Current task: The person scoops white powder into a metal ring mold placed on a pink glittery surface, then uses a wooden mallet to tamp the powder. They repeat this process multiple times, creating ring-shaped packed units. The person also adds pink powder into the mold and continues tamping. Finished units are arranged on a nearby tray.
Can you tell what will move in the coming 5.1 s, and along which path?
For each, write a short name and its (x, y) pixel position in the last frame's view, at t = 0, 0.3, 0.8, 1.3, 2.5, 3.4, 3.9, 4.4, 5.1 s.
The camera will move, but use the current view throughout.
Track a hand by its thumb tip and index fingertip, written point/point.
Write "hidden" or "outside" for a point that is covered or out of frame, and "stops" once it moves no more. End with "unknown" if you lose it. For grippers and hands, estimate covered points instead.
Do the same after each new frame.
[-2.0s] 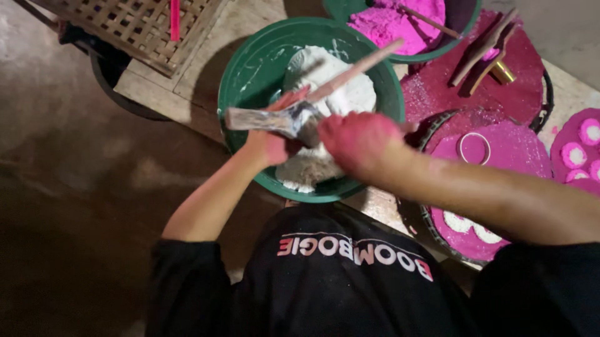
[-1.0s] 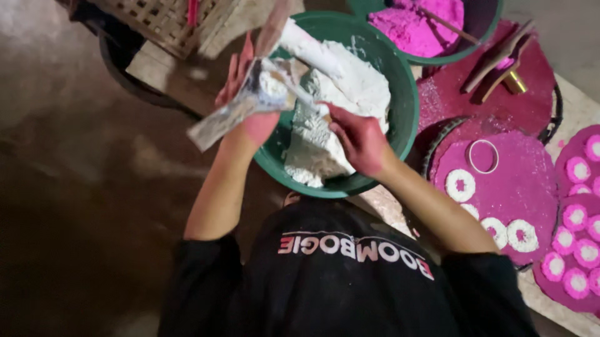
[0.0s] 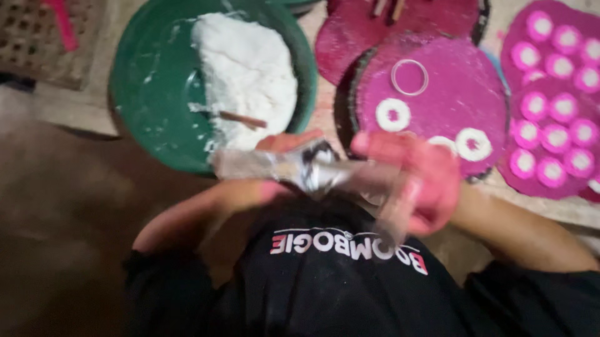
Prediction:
wooden dough press with brass nozzle: (319, 170) (382, 200) (459, 163) (535, 165) (459, 152) (448, 127) (444, 125) (432, 116) (555, 161)
thin white ring mold: (410, 78) (410, 78) (410, 78) (410, 78) (410, 78) (410, 78) (410, 78) (410, 78) (416, 139)
round tray with pink mat: (429, 108) (429, 108) (429, 108) (416, 121) (431, 126) stops
left hand: (304, 194)/(328, 149) (375, 217)/(396, 181) (434, 193)/(470, 177) (351, 99)/(350, 85) (415, 112)/(419, 100) (380, 58)/(401, 67) (382, 63)/(397, 73) unknown
right hand: (385, 210)/(382, 187) (414, 247)/(427, 225) (490, 228)/(454, 181) (521, 227)/(497, 174) (511, 200)/(452, 182) (488, 144)/(464, 161) (479, 141)/(467, 160) (463, 135)/(444, 150) outside/(531, 190)

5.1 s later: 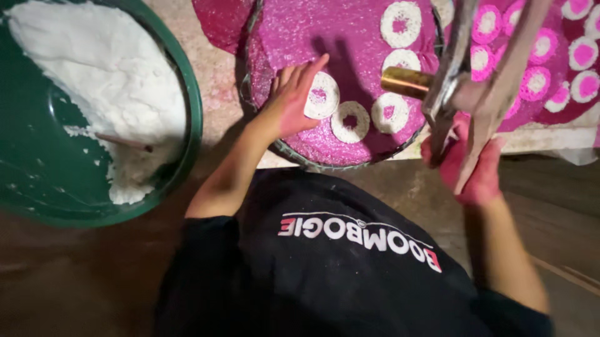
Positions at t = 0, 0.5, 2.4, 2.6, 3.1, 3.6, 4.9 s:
wooden dough press with brass nozzle: (459, 92) (516, 131) (375, 45) (397, 56) (514, 83) (540, 97) (399, 60)
thin white ring mold: (318, 95) (373, 68) (366, 72) (366, 72) (364, 73) (324, 37) (336, 67)
left hand: (319, 126)/(322, 55) (365, 98)/(386, 28) unknown
right hand: (509, 144)/(443, 129) (544, 194)/(473, 161) (405, 64)/(404, 85) (437, 71)/(435, 103) (552, 126)/(488, 117) (558, 138)/(497, 136) (444, 73)/(412, 102)

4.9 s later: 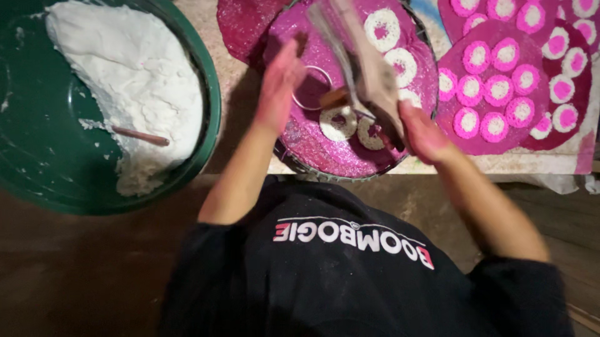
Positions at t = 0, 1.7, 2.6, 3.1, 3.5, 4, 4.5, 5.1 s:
wooden dough press with brass nozzle: (367, 82) (358, 35) (441, 104) (448, 106) (427, 133) (415, 157) (278, 251) outside
thin white ring mold: (311, 88) (311, 88) (300, 84) (311, 28) (289, 6) stops
right hand: (406, 99)/(379, 124) (388, 38)/(396, 60) (458, 137)/(422, 136) (459, 150)/(418, 145) (436, 158)/(395, 179) (423, 167)/(385, 204) (324, 275)/(334, 221) (32, 255)/(79, 222)

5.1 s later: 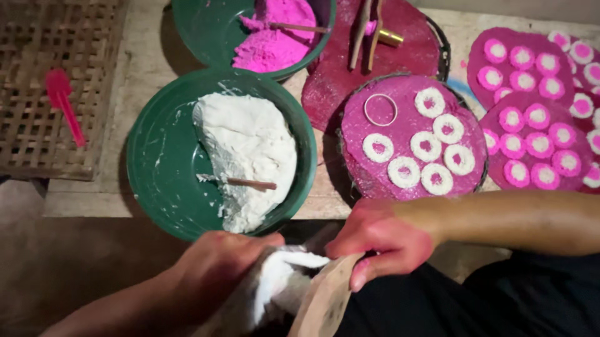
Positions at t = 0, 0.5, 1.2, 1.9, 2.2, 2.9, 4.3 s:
wooden dough press with brass nozzle: (291, 290) (241, 168) (189, 166) (214, 154) (123, 197) (144, 221) (104, 204)
wooden spatula with white dough: (244, 183) (244, 183) (244, 183) (244, 183) (242, 168) (243, 124) (199, 80)
left hand: (272, 287)/(281, 262) (242, 205)/(256, 179) (216, 183)/(204, 161) (229, 156)/(195, 133) (159, 195)/(148, 185) (178, 249)/(160, 228) (143, 225)/(145, 209)
right hand: (358, 287)/(358, 266) (323, 111)/(326, 92) (364, 132)/(363, 124) (253, 171)/(206, 154) (247, 182)/(232, 160) (263, 134)/(254, 130) (230, 103)/(192, 93)

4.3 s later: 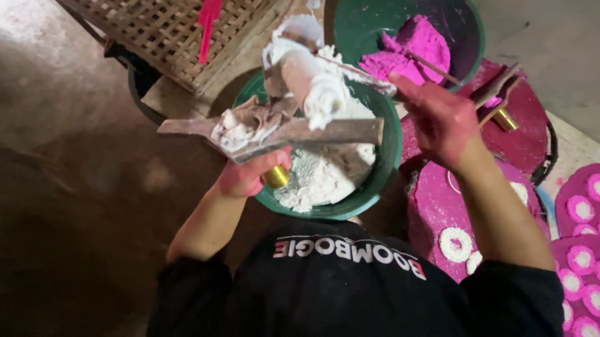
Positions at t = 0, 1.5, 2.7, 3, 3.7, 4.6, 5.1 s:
wooden dough press with brass nozzle: (267, 122) (263, 84) (285, 100) (284, 100) (201, 80) (297, 121) (279, 116)
wooden spatula with white dough: (361, 75) (299, 126) (328, 89) (340, 107) (331, 102) (353, 117) (333, 120)
left hand: (280, 155)/(288, 144) (273, 69)/(235, 32) (283, 95)/(248, 45) (289, 93)/(249, 45) (227, 95)/(221, 93) (302, 113)/(297, 81) (297, 130)/(293, 97)
right hand: (409, 106)/(397, 82) (328, 151)/(319, 128) (361, 105)/(344, 87) (372, 114)/(355, 103) (350, 111)/(334, 99) (381, 122)/(369, 119) (392, 143)/(388, 132)

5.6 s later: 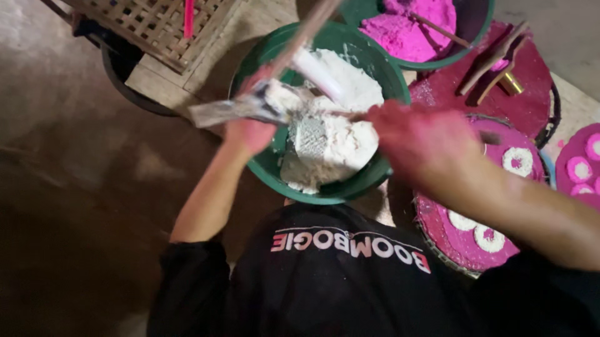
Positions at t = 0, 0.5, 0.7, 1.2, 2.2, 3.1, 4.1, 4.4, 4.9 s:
wooden dough press with brass nozzle: (274, 98) (277, 81) (285, 70) (314, 93) (482, 237) outside (498, 211) (478, 193) (481, 192)
wooden spatula with white dough: (347, 115) (345, 114) (323, 97) (354, 162) stops
thin white ring mold: (467, 148) (467, 148) (467, 148) (467, 148) (467, 148) (457, 181) (443, 198) stops
left hand: (291, 110)/(280, 75) (293, 83)/(285, 57) (294, 75)/(266, 37) (315, 119)/(328, 111) (464, 246)/(470, 234) (422, 168)/(425, 159) (453, 135)/(466, 141) (418, 116)/(436, 130) (425, 121)/(439, 135)
right hand: (380, 137)/(367, 122) (350, 133)/(342, 112) (337, 123)/(334, 99) (383, 145)/(391, 96) (507, 288)/(515, 230) (553, 319)/(559, 278) (536, 239)/(500, 252) (514, 214)/(486, 235) (512, 213)/(496, 236)

